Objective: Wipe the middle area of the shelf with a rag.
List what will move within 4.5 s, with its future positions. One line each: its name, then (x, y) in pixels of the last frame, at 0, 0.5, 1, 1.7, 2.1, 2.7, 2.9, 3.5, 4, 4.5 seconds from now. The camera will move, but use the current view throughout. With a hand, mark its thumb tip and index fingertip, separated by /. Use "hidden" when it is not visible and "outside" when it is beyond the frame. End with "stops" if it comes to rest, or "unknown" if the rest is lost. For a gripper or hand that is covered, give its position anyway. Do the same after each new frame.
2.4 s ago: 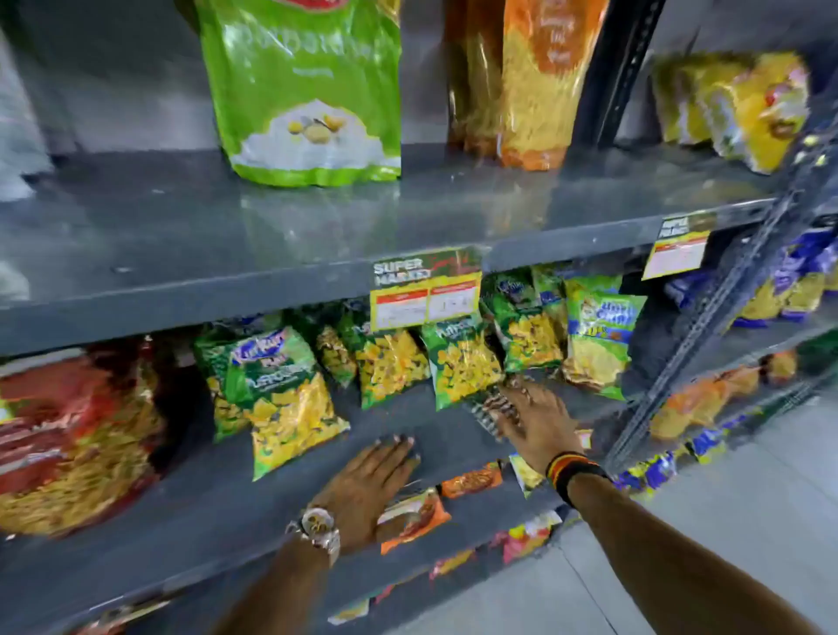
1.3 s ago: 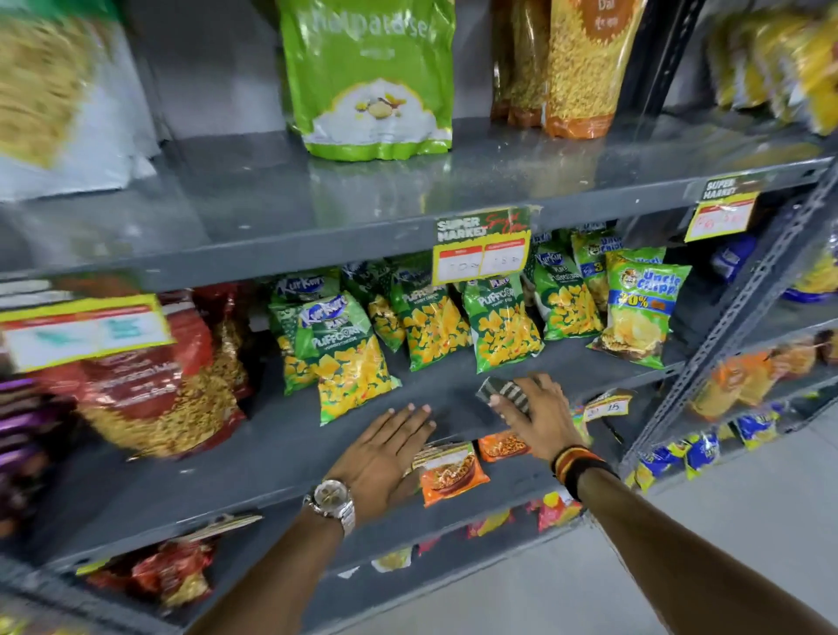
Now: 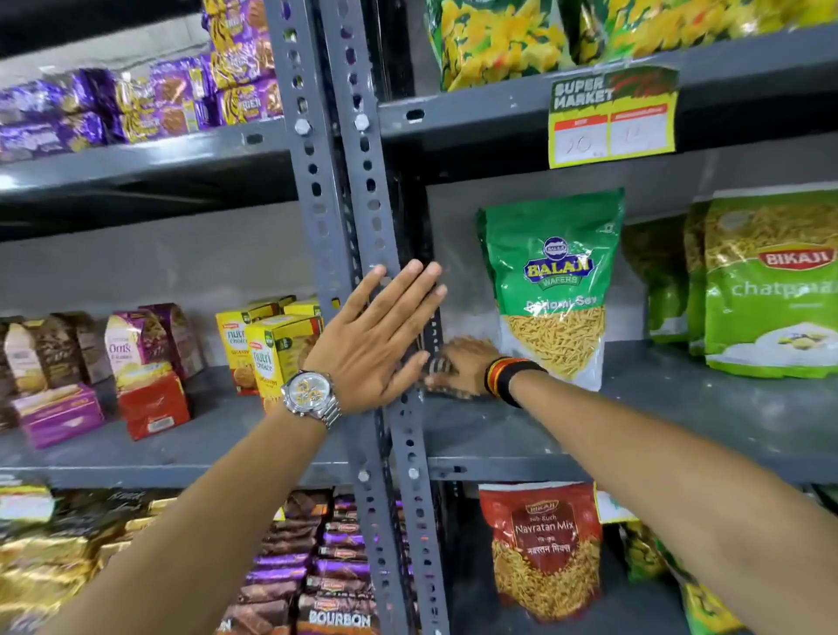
small checkered rag: (437, 371) (434, 372) (436, 349) (438, 360) (445, 407) (441, 370) (462, 409) (461, 432) (488, 440) (558, 437)
right hand: (425, 379)/(444, 362) (434, 368)/(425, 356) (433, 347)/(433, 335) (437, 361)/(427, 354) (448, 398)/(430, 395) (457, 370)/(437, 364) (477, 398)/(450, 398) (459, 426)/(438, 428) (487, 431)/(463, 439) (558, 418)/(529, 425)

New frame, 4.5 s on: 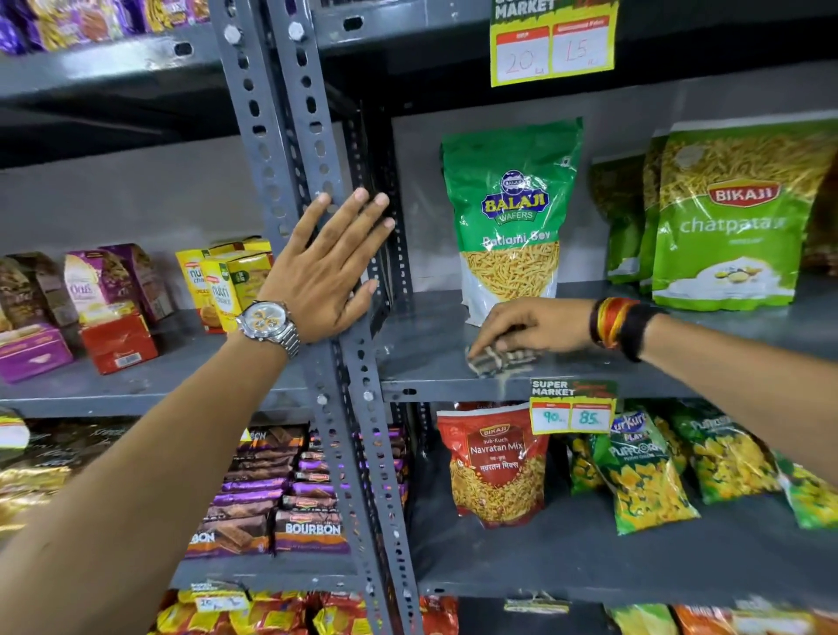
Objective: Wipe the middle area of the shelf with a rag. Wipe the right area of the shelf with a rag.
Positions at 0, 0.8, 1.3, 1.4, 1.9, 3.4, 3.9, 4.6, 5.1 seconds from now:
small checkered rag: (500, 360) (511, 335) (551, 313) (534, 318) (561, 349) (640, 291) (561, 275) (611, 313) (640, 328)
left hand: (375, 275)/(384, 210) (376, 278)/(382, 211) (493, 383)/(473, 328) (501, 382)/(474, 327) (497, 383)/(473, 335) (585, 386)/(559, 333) (584, 386)/(565, 331) (588, 390)/(566, 335) (591, 388)/(566, 334)
right hand: (501, 343)/(474, 350) (528, 327)/(504, 324) (575, 302)/(538, 304) (552, 307)/(524, 306) (572, 338)/(551, 339) (659, 284)/(633, 281) (579, 269)/(553, 268) (619, 306)/(595, 309) (655, 319)/(628, 319)

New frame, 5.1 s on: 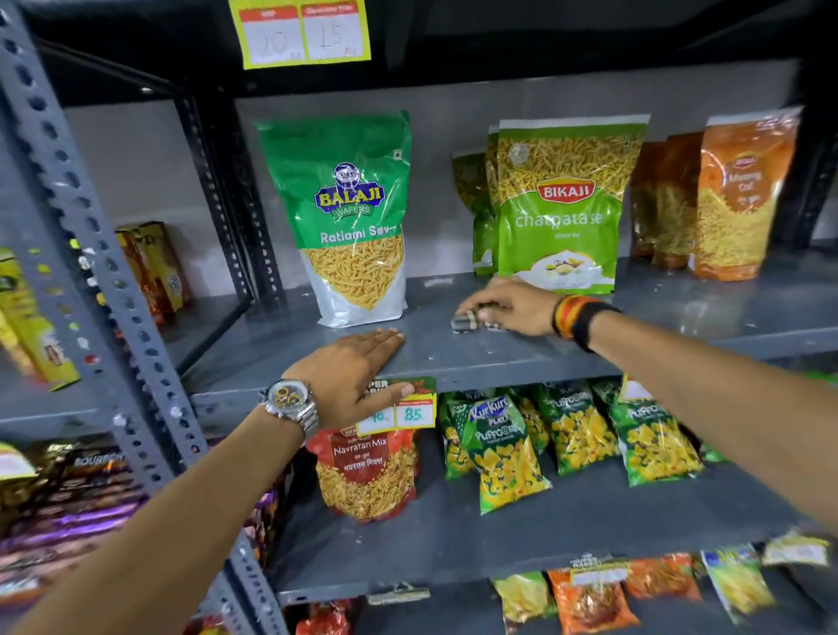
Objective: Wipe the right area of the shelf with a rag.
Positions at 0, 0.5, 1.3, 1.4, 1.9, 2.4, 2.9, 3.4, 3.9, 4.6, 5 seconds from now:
small checkered rag: (473, 321) (460, 327) (534, 310) (547, 326) (541, 332) (575, 286) (666, 335) (704, 325) (613, 294) (619, 287) (732, 318)
left hand: (408, 386)/(400, 331) (408, 386)/(397, 334) (502, 384)/(465, 325) (503, 385)/(464, 327) (500, 384)/(464, 326) (559, 377)/(515, 315) (564, 377)/(521, 316) (564, 376)/(520, 317) (644, 369)/(580, 313) (668, 366)/(616, 308) (670, 366)/(618, 309)
right hand: (484, 312)/(464, 313) (472, 318)/(449, 319) (547, 300)/(525, 302) (559, 313)/(534, 314) (554, 319)/(529, 321) (591, 276)/(569, 279) (669, 320)/(637, 321) (709, 316)/(675, 316) (623, 287)/(604, 287) (627, 279)/(612, 280) (732, 305)/(703, 311)

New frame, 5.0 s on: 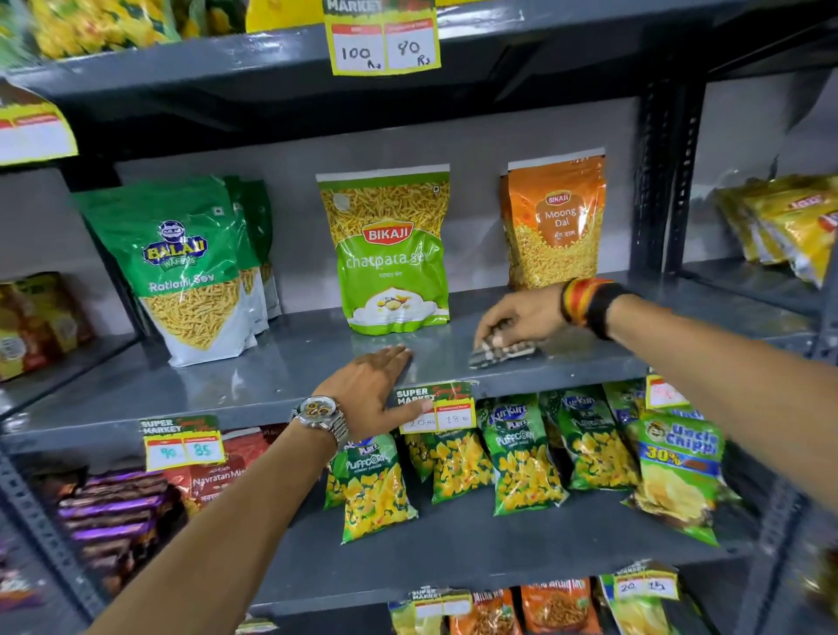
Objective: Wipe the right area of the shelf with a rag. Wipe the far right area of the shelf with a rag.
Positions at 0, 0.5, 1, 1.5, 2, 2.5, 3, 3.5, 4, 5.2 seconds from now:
small checkered rag: (500, 352) (542, 371) (470, 287) (459, 289) (483, 325) (506, 341) (553, 302) (560, 313) (577, 302) (679, 338)
left hand: (428, 401)/(409, 346) (459, 397)/(437, 342) (462, 395)/(441, 338) (461, 396)/(443, 336) (459, 397)/(440, 341) (463, 397)/(440, 340) (515, 389)/(488, 330) (518, 388)/(491, 329) (518, 388)/(488, 332) (597, 372)/(556, 321)
right hand: (496, 340)/(480, 346) (542, 359)/(521, 360) (482, 283)/(467, 277) (472, 288)/(451, 284) (491, 317)/(470, 323) (519, 332)/(492, 332) (560, 292)/(537, 292) (569, 303)/(551, 303) (584, 294)/(561, 295) (685, 329)/(660, 330)

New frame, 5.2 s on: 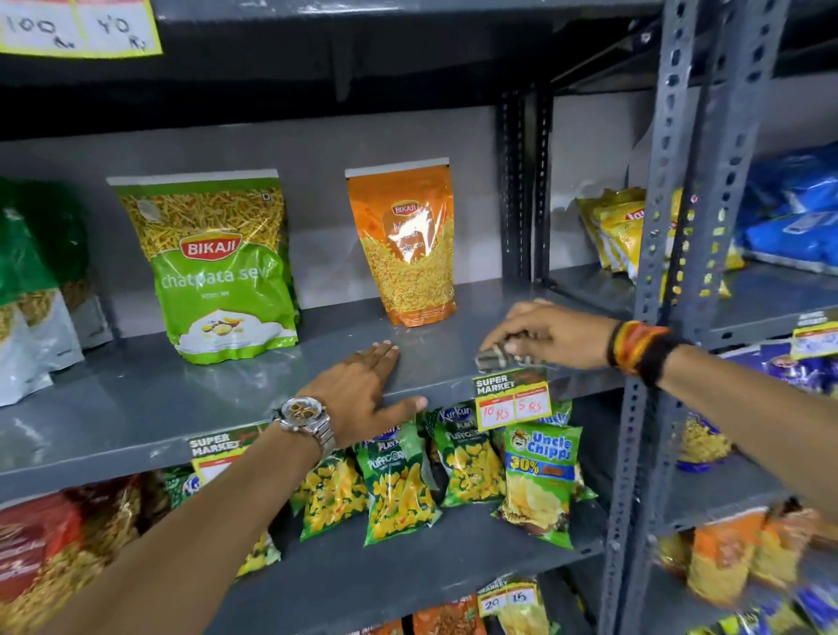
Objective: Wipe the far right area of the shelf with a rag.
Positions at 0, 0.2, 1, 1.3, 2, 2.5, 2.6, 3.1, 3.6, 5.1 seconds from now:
small checkered rag: (504, 357) (515, 325) (502, 278) (484, 298) (526, 287) (511, 268) (509, 270) (523, 293) (550, 332) (490, 301)
left hand: (422, 400)/(395, 342) (421, 400)/(394, 343) (489, 386)/(464, 328) (489, 386)/(464, 328) (486, 386)/(461, 333) (489, 384)/(465, 327) (490, 384)/(465, 327) (489, 387)/(465, 331) (487, 387)/(461, 334) (463, 388)/(440, 335)
right hand: (509, 348)/(488, 349) (515, 314)/(495, 314) (509, 271)/(494, 272) (491, 290)/(475, 292) (533, 278)/(512, 278) (519, 263)/(505, 263) (518, 265)/(506, 265) (542, 288)/(520, 290) (563, 326)/(541, 328) (497, 295)/(477, 302)

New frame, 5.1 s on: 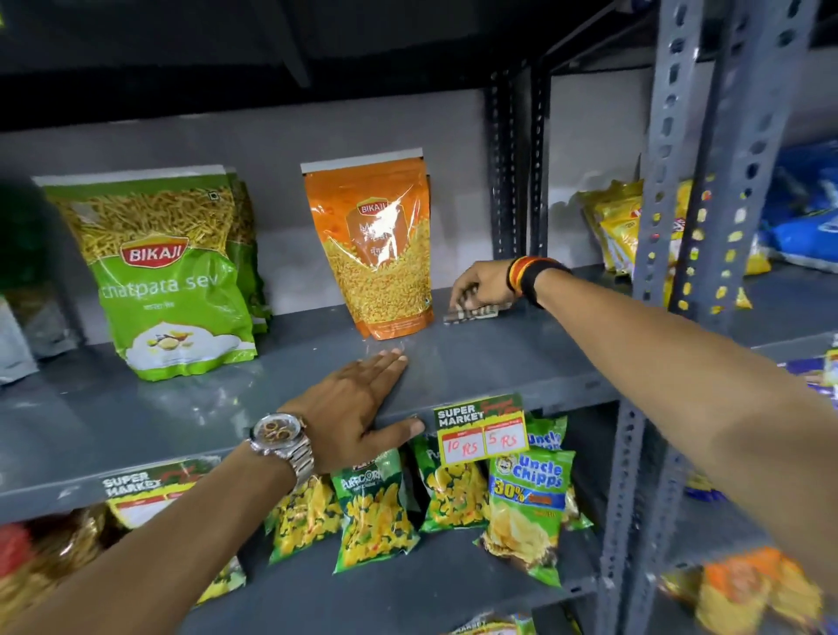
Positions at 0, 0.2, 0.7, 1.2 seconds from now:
small checkered rag: (471, 310) (472, 310) (471, 328) (411, 498)
left hand: (419, 423)/(405, 353) (406, 424)/(394, 353) (346, 440)/(332, 365) (295, 475)/(309, 410)
right hand: (479, 303)/(457, 311) (482, 300)/(465, 300) (487, 318)/(468, 318) (423, 496)/(400, 469)

